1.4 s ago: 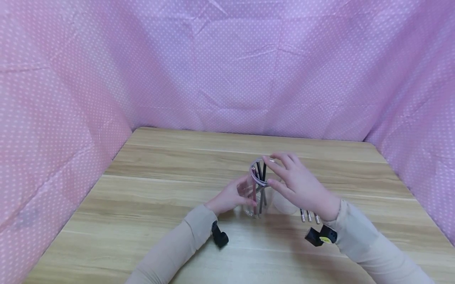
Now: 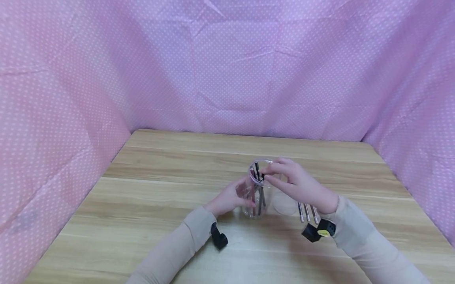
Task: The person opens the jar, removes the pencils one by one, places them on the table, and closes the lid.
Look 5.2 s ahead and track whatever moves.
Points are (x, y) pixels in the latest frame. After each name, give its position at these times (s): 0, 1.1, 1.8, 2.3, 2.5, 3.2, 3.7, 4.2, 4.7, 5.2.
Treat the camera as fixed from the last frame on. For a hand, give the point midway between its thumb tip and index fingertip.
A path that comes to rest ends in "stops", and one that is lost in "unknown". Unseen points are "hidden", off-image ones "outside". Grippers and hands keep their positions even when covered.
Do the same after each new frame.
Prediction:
black striped pencil: (261, 192) (259, 192) (267, 169) (269, 173) (270, 170) (277, 166) (288, 152) (304, 148) (311, 167) (323, 184)
right hand: (262, 178) (260, 177) (269, 142) (266, 148) (269, 146) (279, 139) (301, 124) (319, 127) (320, 142) (321, 157)

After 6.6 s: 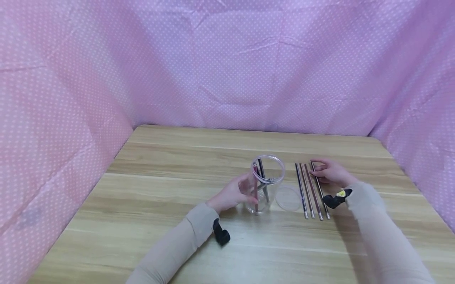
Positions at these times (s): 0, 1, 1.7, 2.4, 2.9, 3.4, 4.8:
right hand: (313, 168) (309, 169) (311, 167) (299, 161) (286, 160) (277, 156) (263, 168)

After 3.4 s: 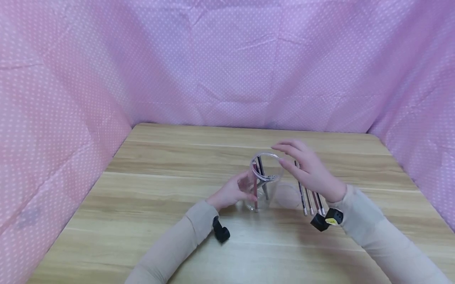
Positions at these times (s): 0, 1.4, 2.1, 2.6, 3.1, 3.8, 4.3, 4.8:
right hand: (275, 154) (261, 166) (267, 171) (269, 168) (265, 173) (263, 174) (262, 173) (265, 159)

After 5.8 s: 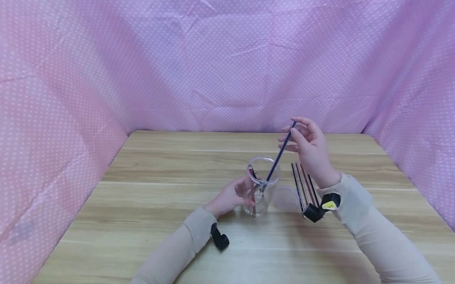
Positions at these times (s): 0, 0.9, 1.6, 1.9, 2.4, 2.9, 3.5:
blue striped pencil: (279, 155) (277, 153) (299, 144) (306, 154) (314, 179) (325, 185) (326, 188)
right hand: (291, 123) (289, 125) (316, 117) (315, 126) (312, 151) (319, 161) (317, 167)

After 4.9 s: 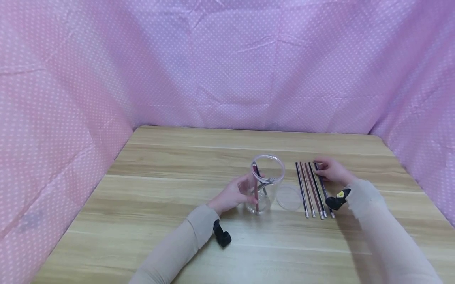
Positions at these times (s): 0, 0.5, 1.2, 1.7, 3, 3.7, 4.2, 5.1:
right hand: (315, 167) (315, 166) (320, 164) (308, 163) (279, 184) (278, 191) (278, 188) (266, 168)

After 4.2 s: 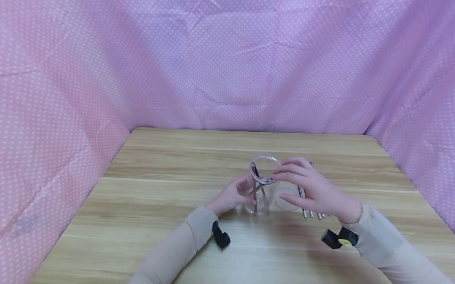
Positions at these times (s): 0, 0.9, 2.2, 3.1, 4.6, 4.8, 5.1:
red striped pencil: (255, 185) (256, 183) (256, 183) (260, 176) (285, 142) (287, 142) (292, 144)
right hand: (275, 187) (264, 168) (262, 165) (265, 157) (311, 114) (313, 116) (315, 120)

